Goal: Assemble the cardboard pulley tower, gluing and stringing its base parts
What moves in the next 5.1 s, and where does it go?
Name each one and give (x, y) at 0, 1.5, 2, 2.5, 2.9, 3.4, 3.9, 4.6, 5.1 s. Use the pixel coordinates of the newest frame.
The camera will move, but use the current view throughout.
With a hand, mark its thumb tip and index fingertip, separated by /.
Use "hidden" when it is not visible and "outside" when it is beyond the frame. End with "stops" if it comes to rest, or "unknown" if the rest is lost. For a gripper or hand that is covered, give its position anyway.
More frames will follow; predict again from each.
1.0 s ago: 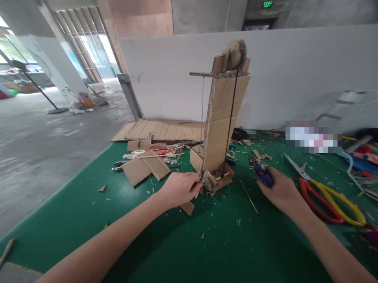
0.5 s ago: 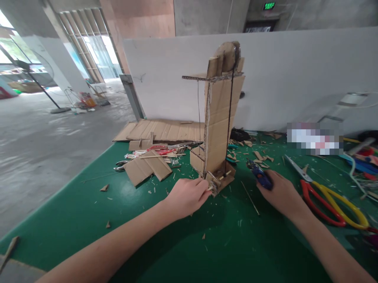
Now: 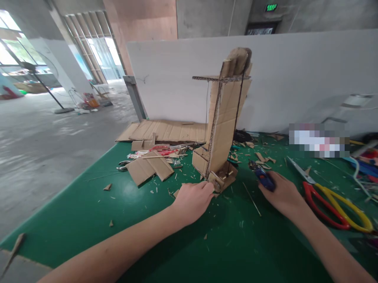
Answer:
cardboard pulley tower: (223, 126) (216, 130) (214, 126) (217, 126) (217, 126) (218, 126) (217, 125) (216, 123) (228, 123)
blue hot glue gun: (264, 178) (280, 183) stops
left hand: (212, 193)/(207, 194) (227, 201)/(219, 196) (225, 134)/(219, 128) (226, 143)/(219, 150) (228, 146)/(221, 151) (228, 147)/(220, 151) (228, 146)/(220, 152) (228, 146)/(220, 150) (221, 143)/(217, 148)
right hand: (259, 182)/(261, 179) (229, 185)/(228, 186) (230, 190)/(232, 195) (228, 186)/(228, 192) (229, 182)/(229, 198) (228, 187)/(231, 195) (236, 183)/(235, 196) (237, 186)/(240, 194) (220, 192)/(220, 190)

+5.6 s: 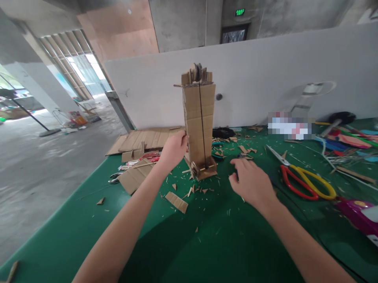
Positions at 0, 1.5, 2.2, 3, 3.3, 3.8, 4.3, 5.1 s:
blue hot glue gun: (243, 161) (244, 163) (238, 168) (234, 172) (240, 169) (250, 167) stops
left hand: (189, 137)/(190, 143) (181, 141)/(179, 132) (189, 150)/(191, 145) (198, 177)/(198, 170) (195, 176)/(195, 168) (178, 168)/(178, 150) (182, 162)/(190, 153) (190, 159)/(192, 155)
right hand: (237, 174)/(232, 165) (234, 168)/(237, 173) (230, 173)/(235, 179) (229, 179)/(237, 186) (232, 173)/(234, 175) (253, 170)/(258, 158) (234, 176)/(227, 164) (198, 186)/(194, 170)

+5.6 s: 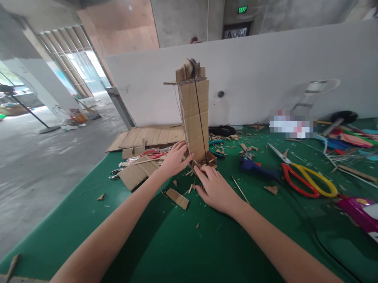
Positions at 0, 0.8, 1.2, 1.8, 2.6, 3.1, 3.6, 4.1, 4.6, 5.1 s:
cardboard pulley tower: (196, 120) (196, 120) (198, 118) (197, 118) (198, 116) (199, 114) stops
left hand: (193, 154)/(193, 152) (191, 152)/(197, 144) (192, 153)/(197, 144) (192, 153)/(196, 146) (203, 160)/(202, 163) (204, 162)/(202, 164) (203, 160)/(202, 162) stops
right hand: (198, 186)/(194, 169) (208, 170)/(205, 167) (210, 167)/(208, 168) (213, 166)/(210, 167) (205, 169)/(204, 166) (205, 169)/(203, 169) (204, 168)/(204, 169) (204, 170)/(204, 166) (203, 168)/(203, 170) (203, 168)/(202, 169)

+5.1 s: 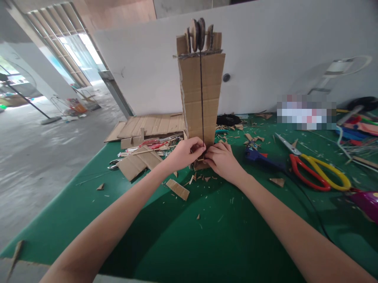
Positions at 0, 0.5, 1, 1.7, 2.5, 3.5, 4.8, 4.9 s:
cardboard pulley tower: (201, 98) (200, 99) (201, 99) (200, 99) (198, 99) (201, 103) (195, 106) (197, 105)
left hand: (204, 149)/(204, 151) (203, 148)/(203, 150) (203, 148)/(204, 151) (201, 160)/(203, 154) (203, 158)/(204, 157) (183, 128)/(180, 117) (203, 142)/(191, 148) (196, 139)/(186, 141)
right hand: (205, 159)/(204, 160) (208, 160)/(203, 156) (208, 160)/(204, 158) (210, 159)/(205, 156) (216, 157)/(207, 148) (223, 149)/(222, 145) (228, 163)/(231, 167) (228, 161)/(231, 165)

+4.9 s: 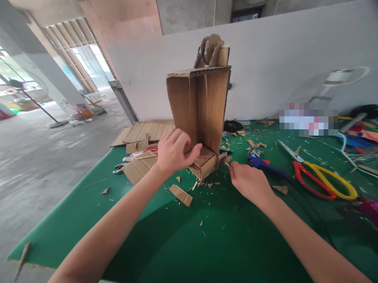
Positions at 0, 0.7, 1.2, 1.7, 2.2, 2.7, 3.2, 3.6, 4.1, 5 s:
cardboard pulley tower: (201, 113) (202, 112) (200, 114) (208, 122) (202, 126) (202, 127) (201, 130) (201, 131) (200, 132) (201, 128)
left hand: (199, 145)/(190, 148) (191, 137)/(188, 143) (189, 135)/(181, 146) (191, 150)/(192, 126) (189, 152)/(193, 131) (189, 154)/(195, 133) (188, 154)/(196, 134) (184, 154)/(196, 133) stops
right hand: (231, 167)/(233, 171) (236, 157)/(239, 165) (234, 165)/(234, 169) (230, 162)/(229, 164) (233, 161)/(232, 163) (233, 158)/(233, 161) (232, 160)/(233, 166) (235, 160)/(233, 164) (236, 162)/(232, 165) (233, 161)/(232, 166)

